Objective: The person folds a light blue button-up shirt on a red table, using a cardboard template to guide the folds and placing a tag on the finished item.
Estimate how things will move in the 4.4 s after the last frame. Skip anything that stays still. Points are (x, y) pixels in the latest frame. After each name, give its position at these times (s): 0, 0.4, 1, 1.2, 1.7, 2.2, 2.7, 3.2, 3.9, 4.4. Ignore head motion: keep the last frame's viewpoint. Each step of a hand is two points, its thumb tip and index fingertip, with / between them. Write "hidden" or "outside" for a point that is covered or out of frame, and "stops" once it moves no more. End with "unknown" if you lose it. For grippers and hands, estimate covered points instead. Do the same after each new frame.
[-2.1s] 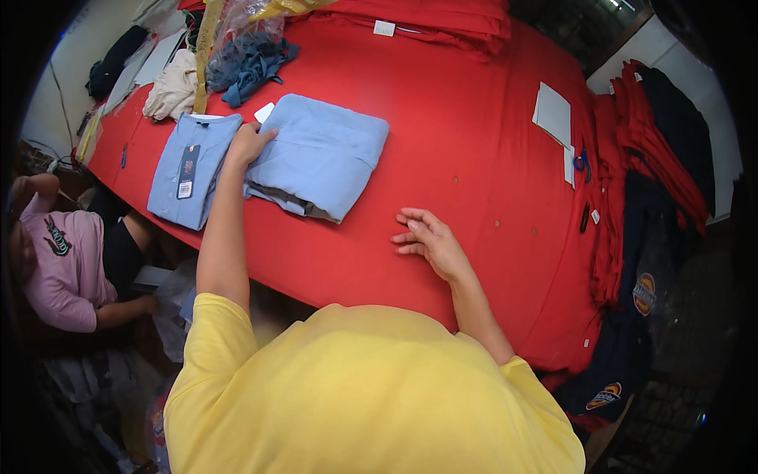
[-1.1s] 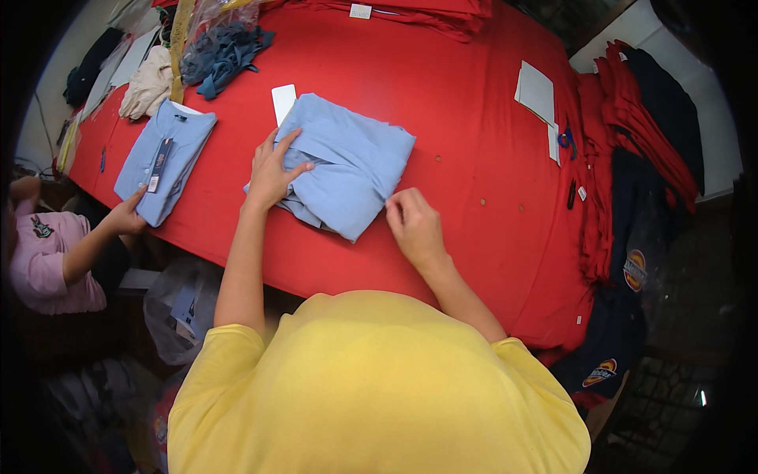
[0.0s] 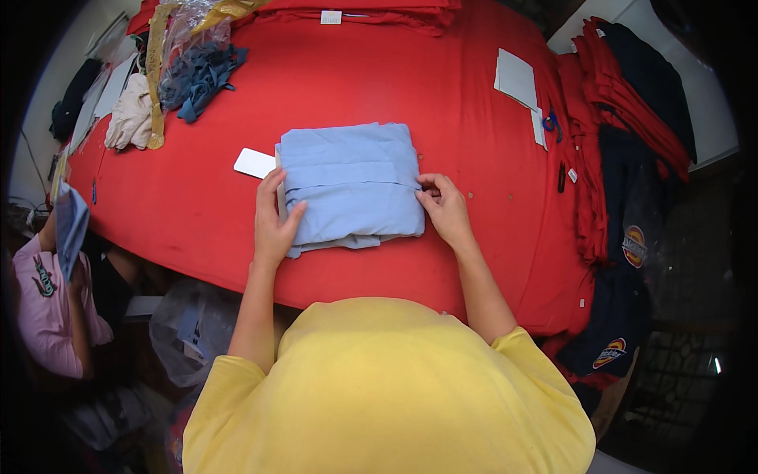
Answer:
light blue button-up shirt: (349, 186) (341, 187) (381, 188) (383, 190) (378, 169) (380, 167) (380, 165) (381, 166) (381, 167) (377, 171)
white and navy hang tag: (255, 164) (248, 164) (309, 281) (313, 277) (324, 265) (333, 254) (333, 254) (333, 256) (366, 218) (366, 218)
left hand: (299, 201)/(289, 185) (293, 205)/(288, 204) (359, 256)/(381, 226) (362, 256)/(382, 240) (371, 235)/(390, 220) (325, 208)/(315, 208) (330, 215)/(332, 221) (335, 221)/(326, 227) (347, 131)/(332, 116) (328, 214)/(309, 210)
right hand: (418, 195)/(416, 179) (356, 227)/(351, 190) (357, 156)/(359, 124) (343, 148)/(354, 116) (411, 147)/(432, 122) (434, 218)/(441, 213) (422, 218)/(426, 223) (427, 223)/(436, 225) (422, 222)/(441, 218) (421, 223)/(432, 218)

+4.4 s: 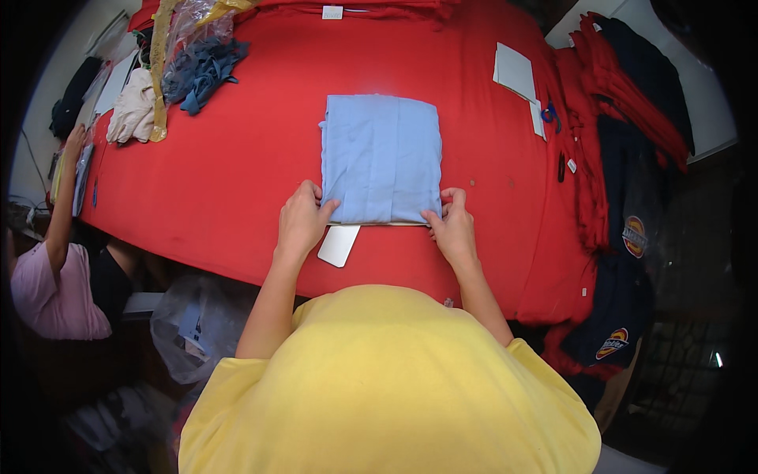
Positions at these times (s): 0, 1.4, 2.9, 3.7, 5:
light blue button-up shirt: (381, 160) (374, 196) stops
left hand: (334, 202)/(314, 198) (340, 125)/(330, 129) (423, 139)/(415, 127) (426, 142)/(409, 126) (388, 103)/(383, 99)
right hand: (424, 211)/(436, 207) (351, 138)/(363, 122) (435, 155)/(435, 146) (428, 222)/(443, 202) (395, 209)/(408, 180)

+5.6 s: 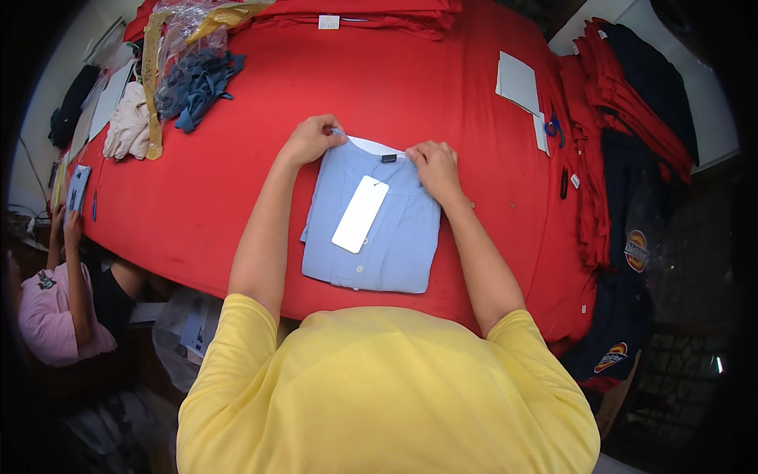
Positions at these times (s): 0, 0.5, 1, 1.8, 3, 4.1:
white and navy hang tag: (360, 214) (360, 214) (360, 214) (369, 236) (374, 243) (370, 236)
left hand: (343, 139)/(339, 133) (339, 137)/(337, 130) (342, 166)/(329, 146) (376, 233)/(360, 190) (373, 255)/(362, 218) (331, 155)/(342, 129)
right hand: (410, 153)/(412, 152) (374, 140)/(380, 145) (424, 163)/(420, 155) (404, 193)/(387, 174) (431, 166)/(432, 155) (426, 195)/(429, 163)

